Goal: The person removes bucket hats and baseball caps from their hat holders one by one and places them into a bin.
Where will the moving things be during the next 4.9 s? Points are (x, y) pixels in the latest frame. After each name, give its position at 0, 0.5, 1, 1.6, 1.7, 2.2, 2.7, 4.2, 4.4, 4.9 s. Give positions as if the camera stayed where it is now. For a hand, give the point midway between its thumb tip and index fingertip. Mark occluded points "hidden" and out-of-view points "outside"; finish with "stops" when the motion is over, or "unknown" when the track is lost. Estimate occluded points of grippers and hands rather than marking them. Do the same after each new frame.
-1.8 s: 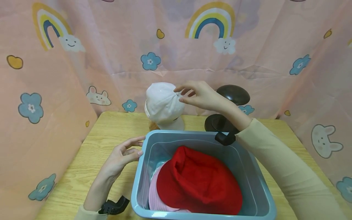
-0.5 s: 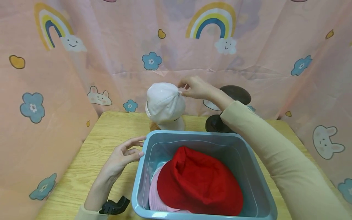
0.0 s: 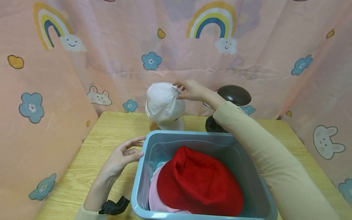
white baseball cap: (166, 105) (165, 104) (165, 104) (166, 104) (166, 104) (166, 103) (164, 102) (164, 95) (166, 96) (172, 91)
right hand: (179, 92) (175, 95) (177, 94) (180, 93) (180, 92) (178, 87) (172, 83) (176, 72) (180, 72) (191, 67)

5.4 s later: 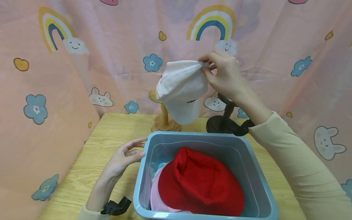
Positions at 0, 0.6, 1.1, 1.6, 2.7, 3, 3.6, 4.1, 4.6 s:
white baseball cap: (182, 89) (189, 90) (198, 97) (207, 113) (222, 149) (221, 157) (215, 169) (207, 172) (201, 177)
right hand: (206, 66) (218, 66) (231, 67) (240, 77) (249, 113) (245, 120) (232, 132) (217, 134) (202, 145)

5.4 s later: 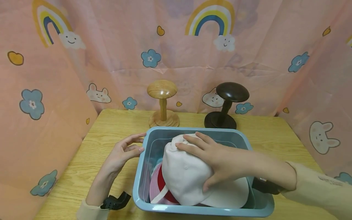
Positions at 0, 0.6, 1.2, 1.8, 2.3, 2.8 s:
right hand: (194, 166) (186, 170) (182, 180) (180, 183) (180, 184) (182, 178)

